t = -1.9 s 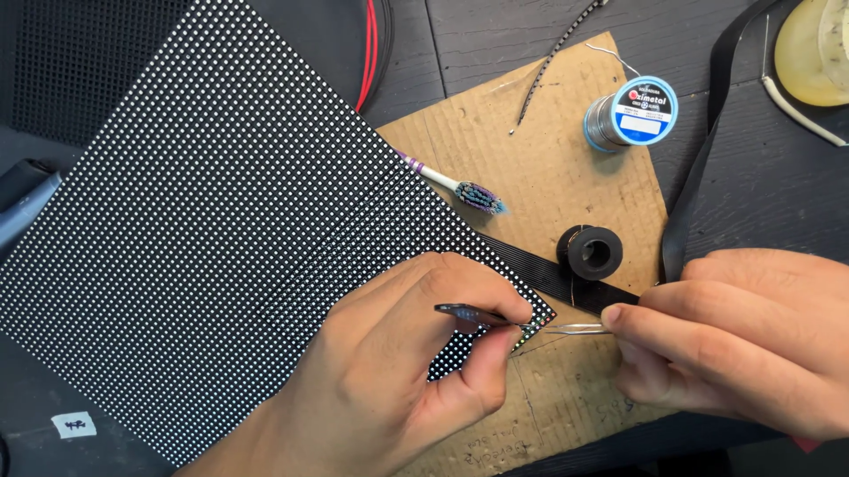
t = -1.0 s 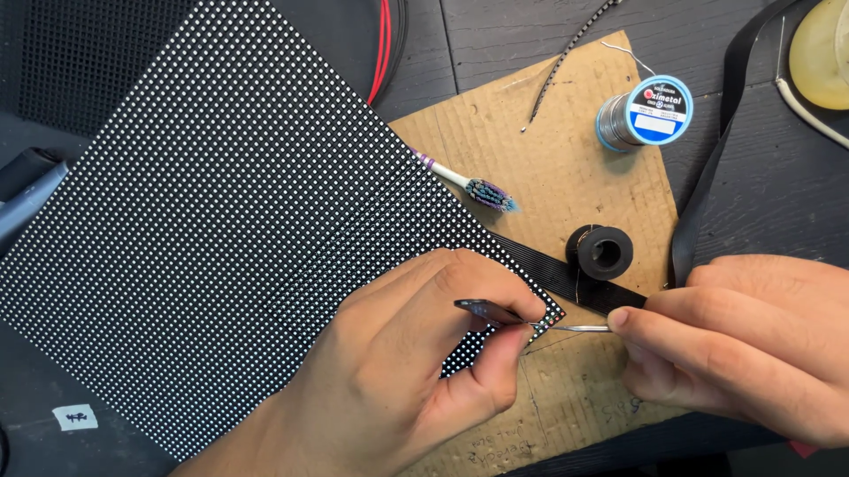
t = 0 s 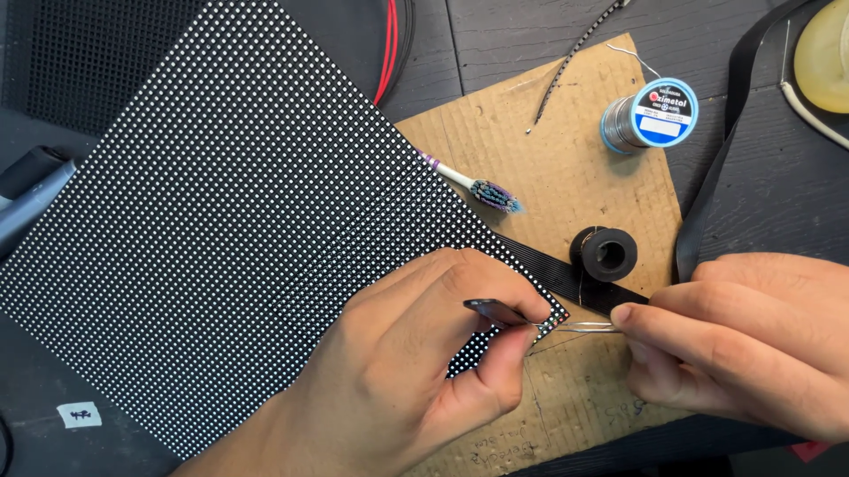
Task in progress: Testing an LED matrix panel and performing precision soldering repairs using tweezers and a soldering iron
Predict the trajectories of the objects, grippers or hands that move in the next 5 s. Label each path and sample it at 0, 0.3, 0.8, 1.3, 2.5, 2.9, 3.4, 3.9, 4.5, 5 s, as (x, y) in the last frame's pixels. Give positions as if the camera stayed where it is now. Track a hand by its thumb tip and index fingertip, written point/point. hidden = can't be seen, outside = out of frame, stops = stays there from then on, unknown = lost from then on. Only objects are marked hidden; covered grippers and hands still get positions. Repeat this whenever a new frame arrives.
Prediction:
black curved tweezers: (500, 313) (500, 312) (501, 314) (509, 319) (496, 330) outside outside outside (819, 405) (750, 352)
silver tweezers: (601, 327) (601, 327) (603, 327) (605, 328) (647, 345) (660, 444) outside outside (475, 299) (485, 343)
left hand: (521, 320)/(535, 307) (518, 320)/(531, 307) (526, 324)/(533, 311) (536, 324)/(543, 312) (575, 385)/(537, 323) outside outside outside (528, 398)/(501, 349) (525, 347)/(534, 327)
right hand: (628, 342)/(615, 306) (633, 348)/(616, 307) (633, 347)/(619, 313) (636, 353)/(622, 314) (664, 366)/(638, 308) (631, 454)/(676, 409) outside/(670, 440) (750, 474)/(754, 435) (733, 378)/(752, 326) (650, 354)/(627, 331)

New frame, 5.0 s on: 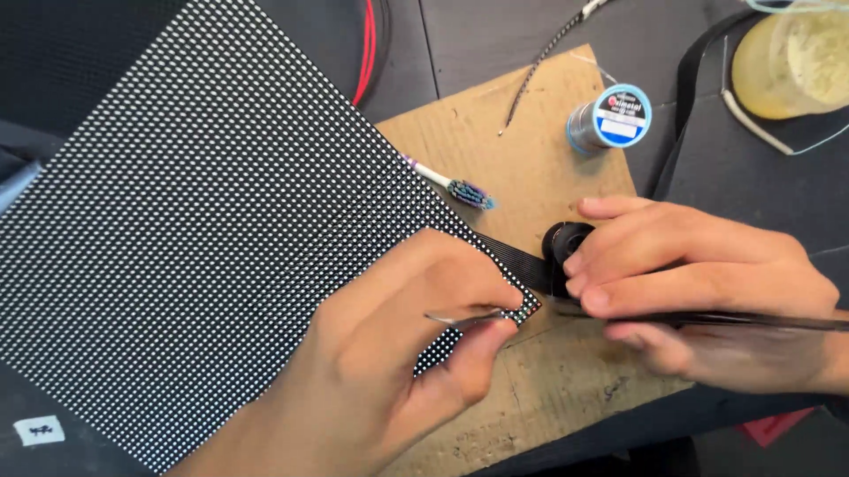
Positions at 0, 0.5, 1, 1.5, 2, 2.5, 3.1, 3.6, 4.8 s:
black curved tweezers: (703, 318) (684, 276) (639, 296) (596, 292) (589, 296) (588, 296) (591, 299) (596, 296) (599, 294)
silver tweezers: (467, 317) (484, 316) (496, 327) (495, 330) (501, 334) (504, 338) (494, 349) (499, 356) (470, 294)
left hand: (505, 319)/(513, 298) (511, 318)/(515, 295) (529, 319)/(528, 296) (530, 321)/(533, 300) (529, 321)/(534, 303) (531, 322)/(535, 305) (539, 328)/(534, 311) (536, 327)/(539, 314) (547, 349)/(479, 247)
right hand: (617, 326)/(597, 307) (699, 284)/(670, 252) (646, 313)/(613, 264) (613, 291)/(588, 266) (611, 297)/(584, 270) (612, 297)/(585, 271) (614, 301)/(587, 269) (621, 305)/(592, 268) (618, 307)/(593, 266)

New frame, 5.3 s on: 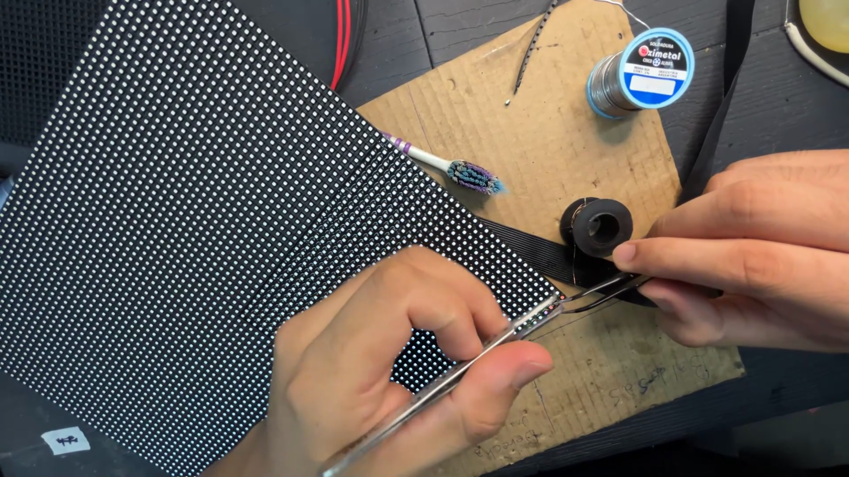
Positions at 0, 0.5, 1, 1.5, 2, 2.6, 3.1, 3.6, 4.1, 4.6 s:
silver tweezers: (444, 384) (457, 388) (462, 393) (463, 395) (465, 395) (465, 398) (466, 399) (463, 400) (464, 401) (472, 403)
left hand: (537, 350)/(469, 363) (520, 352)/(474, 374) (506, 344)/(472, 381) (506, 347)/(473, 385) (505, 345)/(469, 389) (513, 348)/(469, 391) (510, 351)/(472, 391) (508, 348)/(470, 393) (510, 352)/(465, 393) (514, 354)/(471, 401)

